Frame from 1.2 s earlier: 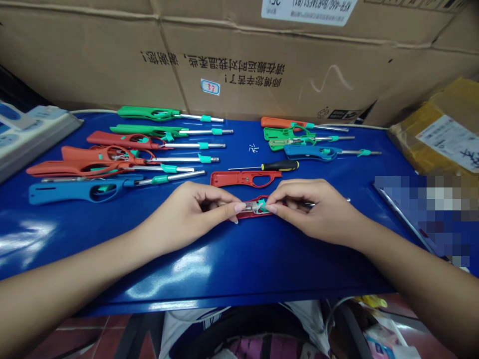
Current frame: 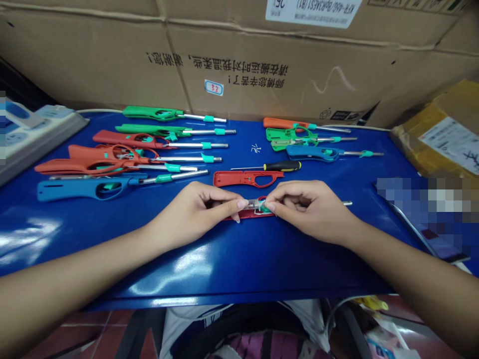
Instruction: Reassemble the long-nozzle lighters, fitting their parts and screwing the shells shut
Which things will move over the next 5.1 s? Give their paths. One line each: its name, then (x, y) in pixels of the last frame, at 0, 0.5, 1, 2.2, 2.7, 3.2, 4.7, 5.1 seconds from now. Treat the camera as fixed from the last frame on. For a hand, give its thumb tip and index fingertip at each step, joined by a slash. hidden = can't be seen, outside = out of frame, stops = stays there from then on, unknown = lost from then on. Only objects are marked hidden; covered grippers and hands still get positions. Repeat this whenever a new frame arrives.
red long-nozzle lighter body: (257, 208) (257, 208) (256, 208) (253, 203) (263, 200) stops
left hand: (250, 204)/(246, 219) (248, 202)/(246, 214) (240, 208)/(240, 214) (241, 203)/(240, 195) (245, 218)/(253, 203) (247, 224)/(262, 207) stops
right hand: (268, 206)/(266, 210) (267, 203)/(265, 207) (267, 216)/(255, 202) (269, 227)/(250, 206) (289, 202)/(282, 194) (280, 205)/(278, 205) (281, 205)/(282, 205) (277, 205)/(282, 206)

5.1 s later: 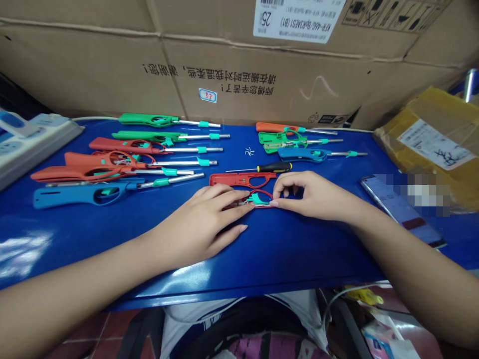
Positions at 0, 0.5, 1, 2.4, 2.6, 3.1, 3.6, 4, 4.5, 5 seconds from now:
red lighter shell cover: (242, 179) (242, 179) (242, 179) (242, 179) (246, 180) (248, 179) (246, 195) (246, 201) stops
left hand: (244, 226)/(257, 207) (244, 227)/(257, 208) (237, 212)/(246, 204) (244, 228)/(258, 207) (242, 218)/(254, 201) (230, 194)/(241, 181) (232, 207)/(235, 190) (230, 211)/(230, 200) stops
right hand: (270, 204)/(276, 205) (273, 204)/(273, 202) (274, 202)/(273, 202) (270, 204)/(269, 209) (273, 194)/(266, 197) (275, 185)/(274, 185) (272, 196)/(259, 174) (266, 210)/(253, 194) (262, 212)/(251, 196) (262, 211)/(252, 196)

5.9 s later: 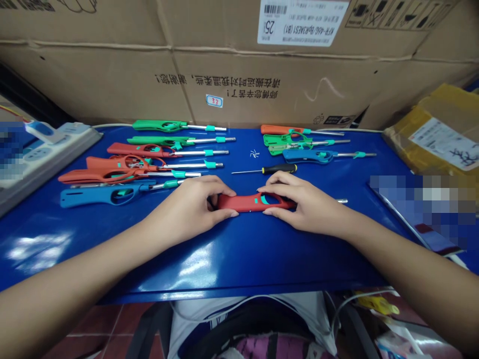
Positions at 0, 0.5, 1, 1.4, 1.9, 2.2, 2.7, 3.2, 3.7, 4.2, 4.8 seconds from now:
red long-nozzle lighter body: (257, 206) (258, 206) (258, 207) (258, 208) (254, 209) (255, 208) (256, 204) (259, 191) (256, 190) (256, 197) (255, 192)
red lighter shell cover: (251, 202) (251, 201) (251, 202) (251, 204) (249, 205) (250, 204) (251, 201) (254, 188) (251, 188) (253, 194) (250, 189)
left hand: (238, 212)/(236, 200) (236, 210)/(236, 200) (237, 210)/(238, 201) (239, 213)/(236, 202) (237, 215)/(237, 205) (246, 216)/(240, 206) (244, 212)/(241, 207) (240, 200)/(244, 187) (242, 180)/(245, 179) (247, 209)/(252, 193) (238, 194)/(241, 187)
right hand: (267, 212)/(257, 195) (266, 211)/(256, 195) (269, 212)/(258, 197) (266, 213)/(257, 196) (270, 211)/(257, 202) (269, 211)/(259, 204) (270, 210)/(261, 200) (279, 191)/(280, 189) (271, 203)/(259, 181) (273, 202)/(260, 195) (278, 198)/(270, 196)

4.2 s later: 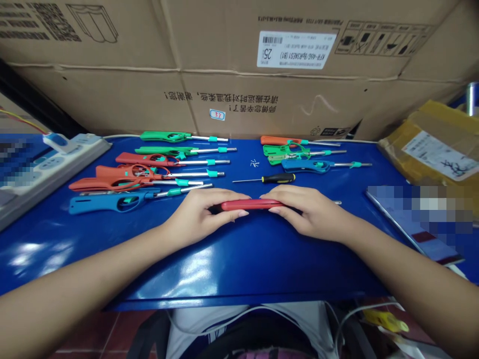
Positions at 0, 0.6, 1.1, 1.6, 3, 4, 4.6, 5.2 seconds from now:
red long-nozzle lighter body: (256, 205) (255, 200) (254, 206) (253, 201) (263, 202) (268, 216) (272, 219) (279, 226)
red lighter shell cover: (253, 202) (251, 197) (249, 203) (249, 198) (257, 200) (266, 215) (270, 218) (277, 225)
black and yellow screwdriver: (270, 178) (270, 178) (270, 178) (270, 178) (272, 179) (281, 171) (282, 167) (294, 173)
left hand: (247, 217)/(252, 201) (239, 203)/(241, 195) (247, 215)/(249, 207) (244, 202)/(246, 197) (240, 198)/(244, 195) (245, 225)/(253, 210) (247, 230)/(257, 210) (244, 212)/(245, 216)
right hand: (272, 211)/(259, 203) (277, 206)/(269, 204) (273, 212)/(271, 210) (274, 203)/(272, 207) (296, 188)/(280, 182) (294, 173)/(289, 166) (293, 172)/(290, 163) (312, 152)/(306, 160)

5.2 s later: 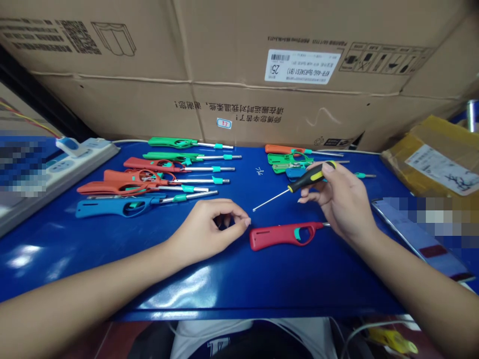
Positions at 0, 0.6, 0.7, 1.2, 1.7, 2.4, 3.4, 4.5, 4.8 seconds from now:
black and yellow screwdriver: (301, 183) (294, 189) (294, 189) (286, 182) (283, 179) (278, 183) (274, 185) (305, 167) (296, 171)
small silver screw: (254, 209) (250, 219) (249, 218) (236, 189) (232, 183) (231, 185) (235, 184) (254, 199) (248, 204)
left hand: (250, 221)/(250, 225) (256, 228)/(257, 225) (256, 224)/(255, 225) (229, 187)/(235, 184) (223, 185)/(228, 181) (221, 185)/(227, 181) (219, 185)/(224, 180) (245, 203)/(250, 191) (253, 219)/(255, 210)
right hand: (319, 163)/(312, 170) (311, 168)/(303, 175) (312, 168)/(304, 175) (307, 175)/(302, 173) (305, 176)/(301, 177) (297, 183)/(296, 182) (288, 184)/(289, 184) (337, 131)/(322, 148) (330, 130)/(313, 149)

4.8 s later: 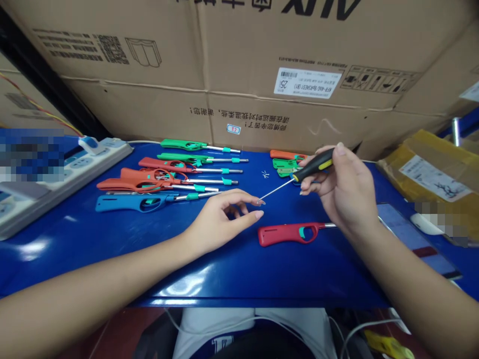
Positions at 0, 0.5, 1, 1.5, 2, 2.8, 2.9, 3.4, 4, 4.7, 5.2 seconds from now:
black and yellow screwdriver: (305, 172) (301, 180) (305, 182) (309, 189) (308, 195) (308, 199) (305, 201) (307, 199) (314, 194) (310, 195) (312, 199)
small silver screw: (260, 200) (257, 211) (261, 213) (267, 221) (267, 229) (267, 229) (267, 229) (266, 228) (264, 226) (268, 222) (273, 230)
left hand: (263, 215)/(266, 207) (263, 215)/(269, 216) (262, 218)/(266, 219) (267, 229)/(268, 224) (268, 248)/(276, 222) (269, 246)/(277, 227) (269, 247)/(277, 228) (272, 246)/(275, 225) (266, 232)/(269, 233) (268, 230)/(268, 230) (271, 251)/(276, 223)
right hand: (335, 138)/(319, 153) (330, 150)/(308, 170) (331, 153)/(312, 166) (306, 184)/(307, 170) (297, 199)/(303, 180) (296, 210)/(302, 187) (293, 212)/(300, 188) (296, 205)/(303, 187) (308, 193)/(316, 181) (298, 204)/(326, 167) (299, 203)/(318, 167)

